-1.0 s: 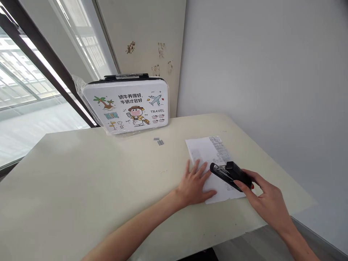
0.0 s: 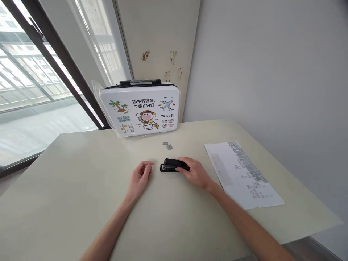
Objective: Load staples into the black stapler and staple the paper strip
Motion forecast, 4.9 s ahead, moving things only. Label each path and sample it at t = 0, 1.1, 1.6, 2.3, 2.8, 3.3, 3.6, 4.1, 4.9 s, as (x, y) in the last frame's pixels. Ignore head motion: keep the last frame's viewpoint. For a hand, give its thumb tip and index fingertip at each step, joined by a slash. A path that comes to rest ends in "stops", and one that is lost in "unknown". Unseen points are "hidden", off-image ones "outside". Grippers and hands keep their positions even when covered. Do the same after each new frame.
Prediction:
black stapler: (174, 166) (174, 167) (166, 178) (173, 166) (165, 158) (151, 151) stops
strip of staples: hidden (153, 164) (145, 172) (152, 178) (142, 171) (148, 172) (154, 175) (236, 155) (259, 165)
left hand: (151, 164)/(154, 165) (140, 160)/(145, 158) (145, 165)/(150, 162) (160, 174)/(164, 165) (146, 164)/(149, 163) (145, 163)/(156, 161) (149, 164)/(160, 163) (154, 164)/(163, 166) (158, 168)/(159, 171)
right hand: (176, 168)/(175, 161) (178, 170)/(176, 165) (174, 182)/(162, 183) (177, 169)/(176, 163) (168, 161)/(168, 155) (157, 161)/(154, 154) (153, 177)/(151, 175) (235, 157)/(235, 155) (211, 186)/(208, 186)

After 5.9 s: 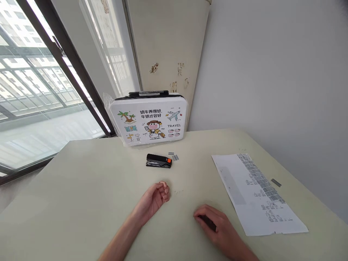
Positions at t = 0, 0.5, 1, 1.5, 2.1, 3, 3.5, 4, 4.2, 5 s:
black stapler: (159, 161) (159, 161) (159, 161) (159, 161) (159, 161) (185, 168) (217, 191) (218, 191) stops
printed white paper: (254, 191) (254, 191) (252, 192) (231, 207) (161, 227) (159, 221) stops
left hand: (165, 184)/(165, 188) (165, 184)/(165, 187) (166, 183)/(165, 187) (168, 183)/(168, 190) (180, 206)/(183, 187) (175, 204)/(179, 188) (170, 198)/(175, 185) (171, 198)/(177, 188) (177, 201)/(183, 202) (208, 196)/(204, 194)
right hand: (199, 218)/(196, 222) (232, 200)/(227, 192) (252, 189)/(250, 172) (230, 202)/(231, 181) (180, 219)/(183, 195) (188, 171)/(187, 164) (221, 194)/(216, 187) (231, 182)/(221, 182) (231, 180)/(223, 180) (222, 190)/(219, 185)

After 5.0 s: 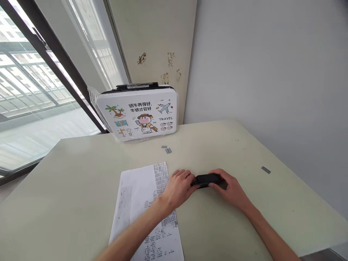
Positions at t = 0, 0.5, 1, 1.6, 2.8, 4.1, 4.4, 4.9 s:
strip of staples: (164, 147) (164, 147) (162, 147) (183, 181) (186, 183) hidden hidden hidden
left hand: (198, 187)/(194, 185) (176, 174)/(175, 169) (162, 147)/(163, 148) (184, 182)/(186, 180) (188, 185)/(188, 183) (198, 188)/(193, 184) (198, 186)/(192, 184) (162, 227)/(167, 207)
right hand: (210, 180)/(209, 176) (208, 183)/(210, 179) (208, 182)/(209, 178) (208, 182)/(208, 178) (208, 182)/(208, 178) (207, 186)/(206, 180) (207, 185)/(206, 179) (206, 188)/(206, 183)

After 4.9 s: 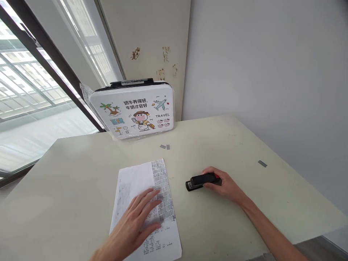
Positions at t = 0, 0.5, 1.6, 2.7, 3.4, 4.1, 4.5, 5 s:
black stapler: (203, 181) (203, 208) (197, 215) (205, 210) (200, 216) (226, 200) (226, 198) (216, 196)
printed white paper: (145, 208) (145, 208) (145, 208) (145, 208) (145, 208) (162, 216) (210, 187) (227, 177)
left hand: (159, 222)/(164, 203) outside/(162, 251) (167, 256)/(195, 235) (171, 256)/(196, 235) (163, 256)/(190, 236) (148, 247)/(153, 215) (210, 214)/(205, 186) (212, 197)/(212, 178)
right hand: (203, 184)/(203, 178) (204, 212)/(203, 204) (185, 193)/(181, 188) (185, 196)/(180, 185) (190, 194)/(183, 184) (229, 206)/(230, 196) (229, 206)/(232, 195) (220, 204)/(221, 193)

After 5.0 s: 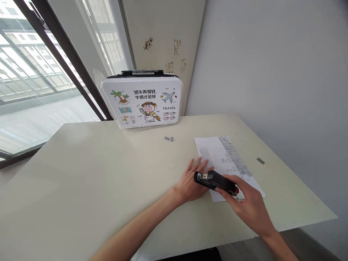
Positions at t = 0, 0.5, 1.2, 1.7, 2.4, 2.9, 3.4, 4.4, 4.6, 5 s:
black stapler: (216, 182) (174, 166) (173, 165) (173, 164) (169, 166) (173, 160) (154, 146) (149, 142) stops
strip of staples: hidden hidden (153, 164) (153, 161) (143, 166) (142, 167) (141, 167) (187, 152) (240, 152) (252, 158)
left hand: (211, 185)/(212, 169) (140, 156)/(144, 159) (134, 154)/(138, 155) (139, 154)/(148, 154) (143, 159)/(148, 156) (159, 174)/(162, 159) (142, 161)/(145, 158) (142, 158)/(154, 156) (143, 158)/(153, 156) (144, 159)/(151, 159)
right hand: (220, 188)/(220, 180) (176, 168)/(175, 162) (186, 157)/(180, 156) (177, 168)/(174, 162) (177, 170)/(169, 168) (174, 164)/(175, 158) (155, 148)/(155, 142) (190, 155)/(189, 154) (240, 153)/(240, 153) (248, 158)/(250, 157)

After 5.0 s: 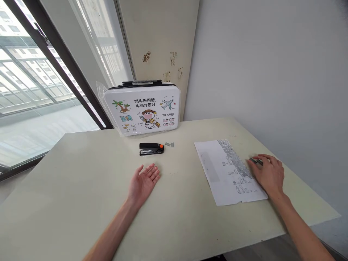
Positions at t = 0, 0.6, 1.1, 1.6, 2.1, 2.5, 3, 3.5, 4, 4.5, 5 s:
black stapler: (152, 149) (152, 149) (152, 149) (152, 149) (152, 149) (152, 149) (152, 149) (152, 149) (151, 149) (192, 167) (208, 182)
printed white paper: (229, 171) (229, 172) (203, 191) (157, 204) stops
left hand: (147, 165)/(154, 166) (127, 164)/(125, 173) (132, 166)/(129, 173) (139, 174)/(132, 172) (128, 169)/(125, 171) (128, 168)/(125, 170) (128, 168)/(126, 170) (128, 168)/(125, 170) (128, 169)/(125, 171) (131, 168)/(126, 171) (135, 173)/(124, 172)
right hand: (249, 160)/(251, 159) (225, 177)/(222, 163) (197, 198)/(196, 178) (152, 213)/(155, 187) (206, 157)/(203, 160) (205, 157)/(203, 161) (206, 158)/(203, 161) (205, 158)/(203, 161) (151, 151)/(150, 145) (196, 169)/(193, 163) (214, 184)/(209, 178)

